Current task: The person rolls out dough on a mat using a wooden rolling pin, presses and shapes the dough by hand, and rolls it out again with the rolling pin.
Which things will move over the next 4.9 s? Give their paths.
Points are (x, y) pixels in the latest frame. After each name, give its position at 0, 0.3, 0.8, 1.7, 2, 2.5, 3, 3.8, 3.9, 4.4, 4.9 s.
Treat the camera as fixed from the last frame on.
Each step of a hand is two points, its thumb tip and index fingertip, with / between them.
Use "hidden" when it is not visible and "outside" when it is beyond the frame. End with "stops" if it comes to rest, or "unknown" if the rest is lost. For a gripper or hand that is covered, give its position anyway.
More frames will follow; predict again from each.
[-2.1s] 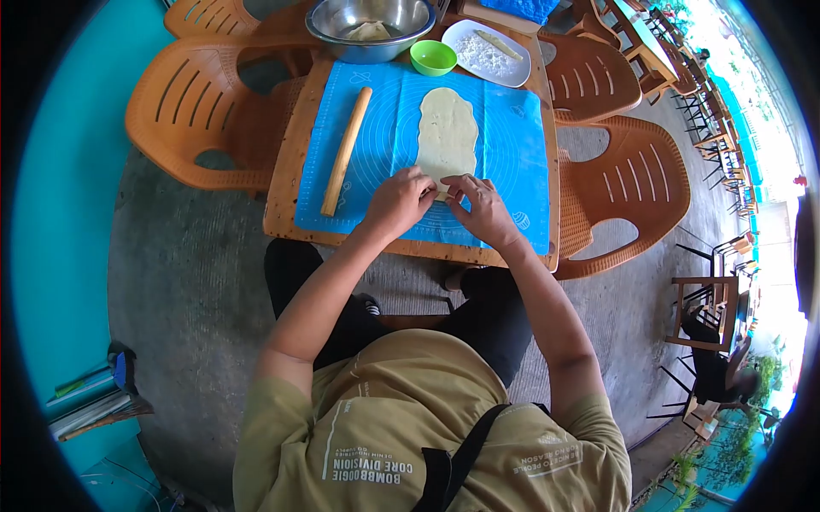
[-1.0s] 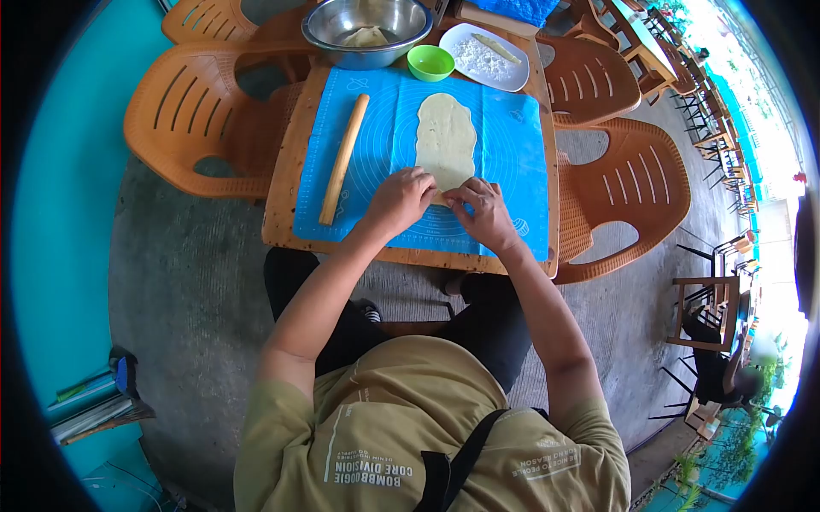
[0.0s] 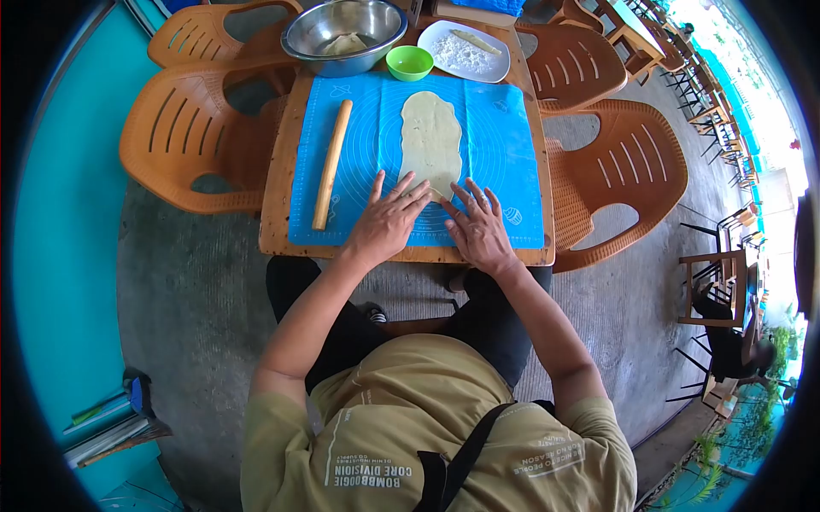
wooden rolling pin: (332, 164) (332, 164) (330, 150) (421, 195) (425, 189) (425, 186) (424, 201) (426, 184) stops
left hand: (415, 212)/(427, 193) (364, 192)/(354, 172) (327, 186)/(315, 172) (387, 199)/(393, 179) (396, 189)/(392, 161) (399, 177)/(388, 150) (398, 216)/(389, 178) (406, 169)/(392, 141) stops
right hand: (448, 220)/(445, 197) (453, 217)/(453, 194) (461, 208)/(464, 184) (471, 205)/(464, 183) (461, 199)/(468, 169) (460, 191)/(470, 161) (461, 224)/(469, 189) (456, 185)/(472, 155) stops

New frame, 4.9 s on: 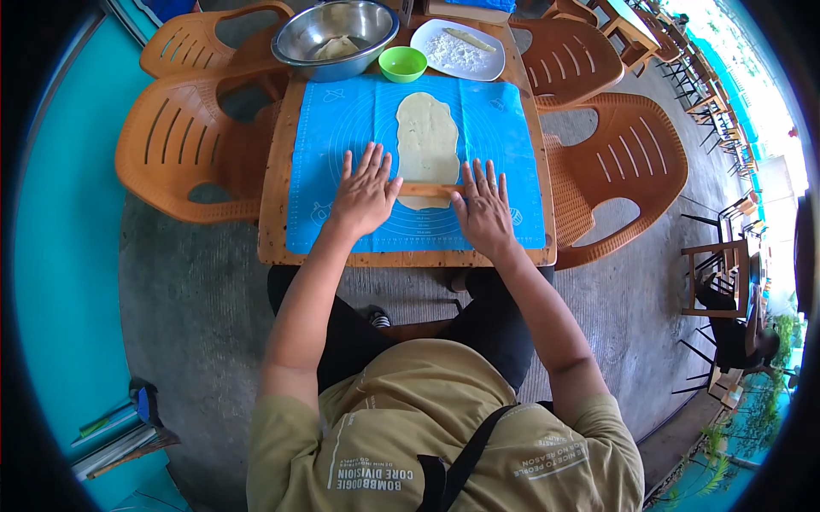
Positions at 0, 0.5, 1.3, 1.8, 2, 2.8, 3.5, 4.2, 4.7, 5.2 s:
wooden rolling pin: (424, 189) (426, 194) (422, 180) (424, 185) (428, 193) (428, 205) (427, 222) (428, 207) stops
left hand: (399, 176)/(385, 149) (401, 185)/(387, 153) (398, 152)/(383, 125) (401, 162)/(389, 134) (400, 177)/(388, 146) (399, 205)/(389, 166) (390, 239)/(388, 203) (403, 215)/(394, 179) (407, 190)/(392, 157) (407, 202)/(391, 164)

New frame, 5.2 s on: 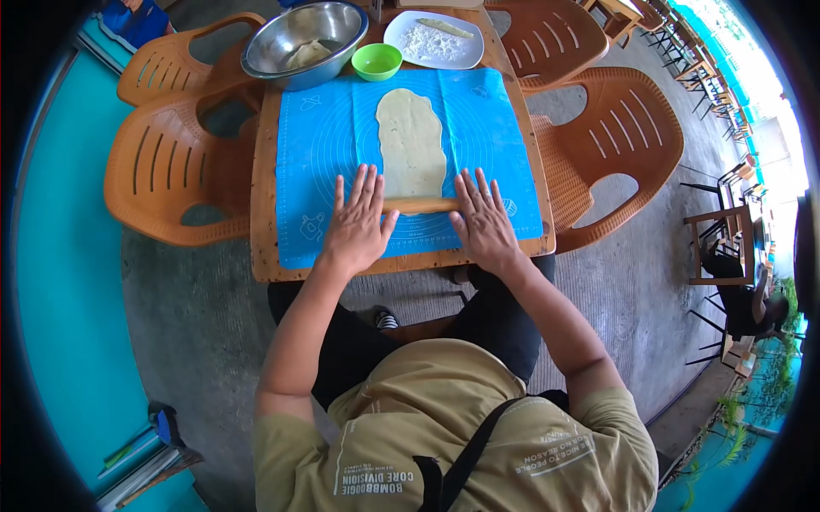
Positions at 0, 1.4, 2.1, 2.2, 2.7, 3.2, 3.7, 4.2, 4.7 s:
wooden rolling pin: (418, 205) (420, 221) (408, 199) (410, 208) (411, 212) (412, 210) (410, 205) (409, 199) (410, 188)
left hand: (394, 205)/(374, 168) (380, 230)/(384, 210) (385, 207)/(369, 172) (387, 228)/(372, 189) unknown
right hand: (453, 205)/(462, 169) (466, 222)/(459, 201) (442, 195)/(444, 161) (444, 214)/(447, 178) stops

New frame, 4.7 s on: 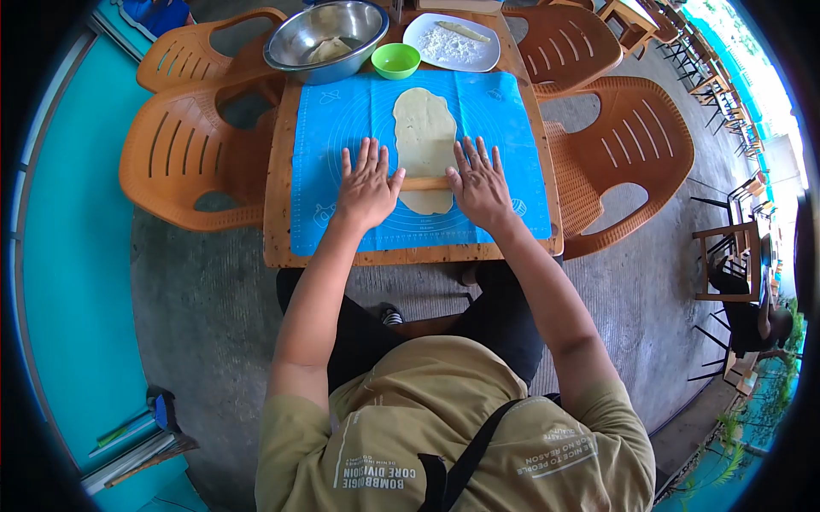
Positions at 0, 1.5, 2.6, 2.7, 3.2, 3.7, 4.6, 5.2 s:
wooden rolling pin: (423, 183) (423, 172) (429, 215) (430, 218) (429, 215) (423, 197) (425, 197) (427, 207)
left hand: (402, 167)/(381, 143) (400, 143)/(380, 120) (408, 240)/(393, 197) (409, 243)/(394, 200) (410, 237)/(393, 194) (407, 195)/(387, 161) (404, 197)/(388, 163) (407, 220)/(393, 180)

